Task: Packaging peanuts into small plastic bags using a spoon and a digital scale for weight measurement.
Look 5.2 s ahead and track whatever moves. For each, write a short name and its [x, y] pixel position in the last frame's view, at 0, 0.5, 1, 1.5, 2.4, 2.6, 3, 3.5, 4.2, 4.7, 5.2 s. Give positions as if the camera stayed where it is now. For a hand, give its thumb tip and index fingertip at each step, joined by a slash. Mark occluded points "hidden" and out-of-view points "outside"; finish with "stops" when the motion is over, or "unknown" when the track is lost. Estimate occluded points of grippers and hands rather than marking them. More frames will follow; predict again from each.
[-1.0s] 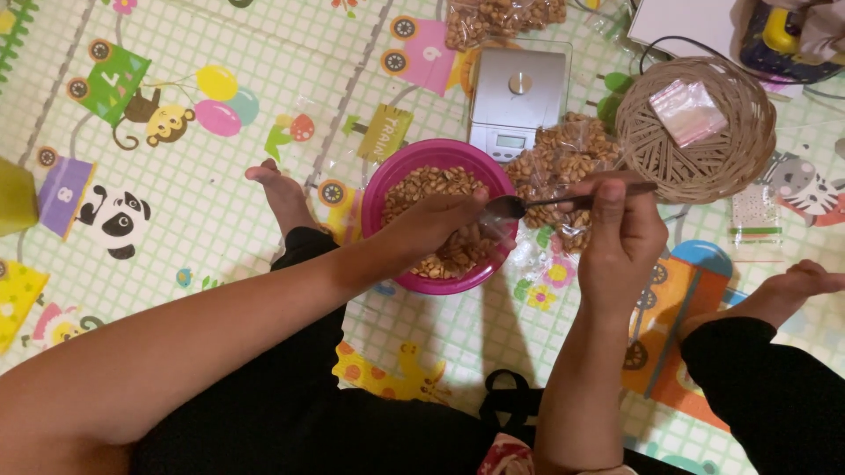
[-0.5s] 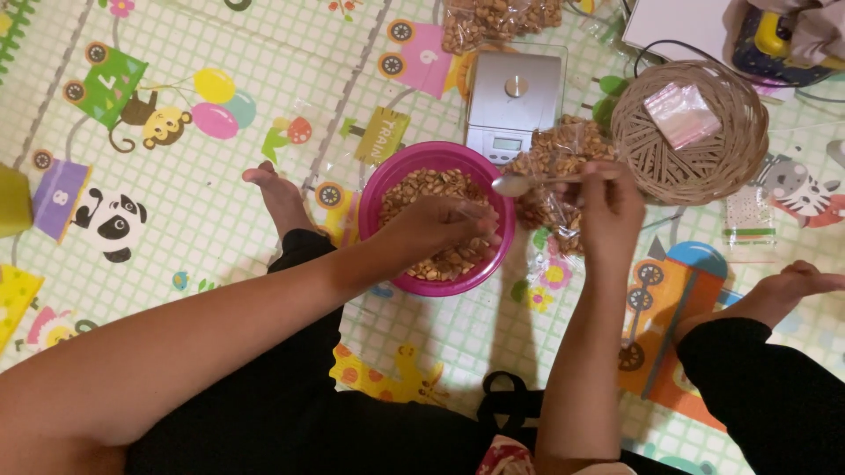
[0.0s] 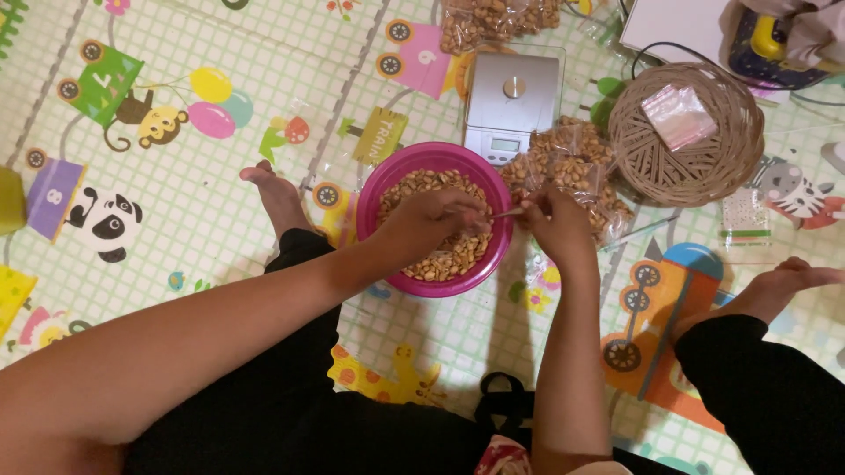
small plastic bag of peanuts: [467, 222] [480, 227] [481, 229] [491, 229] [525, 225] [526, 222] [522, 224] [580, 232] [565, 224] [579, 225] [579, 225]
left hand: [470, 213]/[481, 204] [476, 218]/[485, 202] [480, 227]/[480, 217] [483, 228]/[488, 216] [499, 216]/[503, 215] [503, 211]/[509, 211] [506, 213]/[514, 211] [477, 194]/[480, 207] [471, 210]/[472, 225] [496, 170]/[488, 179] [487, 201]/[495, 200]
right hand: [524, 207]/[532, 204] [492, 228]/[492, 213] [494, 228]/[490, 223] [500, 227]/[502, 224] [548, 228]/[553, 225] [540, 231]/[549, 213] [541, 219]/[544, 210] [601, 228]/[607, 222] [585, 206]/[582, 201] [669, 208]/[683, 195] [551, 319]/[546, 305]

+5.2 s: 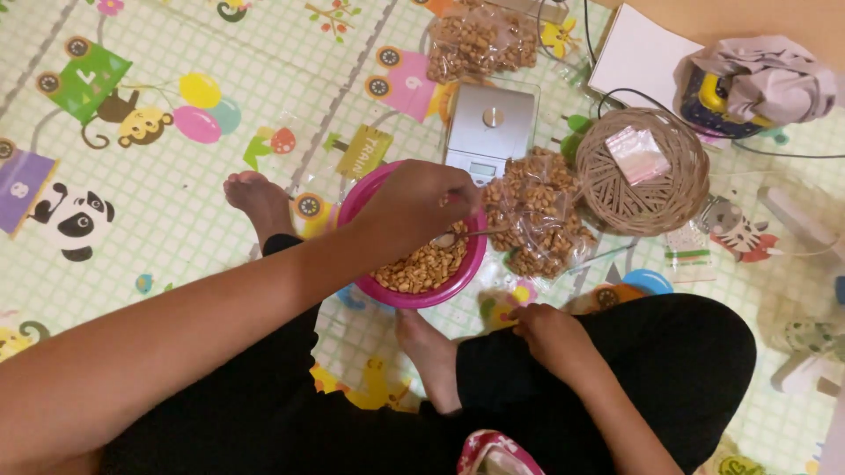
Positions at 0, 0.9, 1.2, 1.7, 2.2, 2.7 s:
empty clear zip bag: [503, 285] [500, 281] [500, 280] [493, 277] [485, 227] [475, 211]
left hand: [469, 212]/[475, 212] [493, 361]/[489, 354] [498, 330]/[498, 332] [474, 282]/[480, 283] [476, 250]/[474, 256] [476, 239]/[464, 238]
right hand: [517, 332]/[513, 320] [496, 281]/[488, 264] [495, 274]/[491, 261] [518, 291]/[509, 284] [509, 223]/[507, 211] [475, 248]/[486, 239]

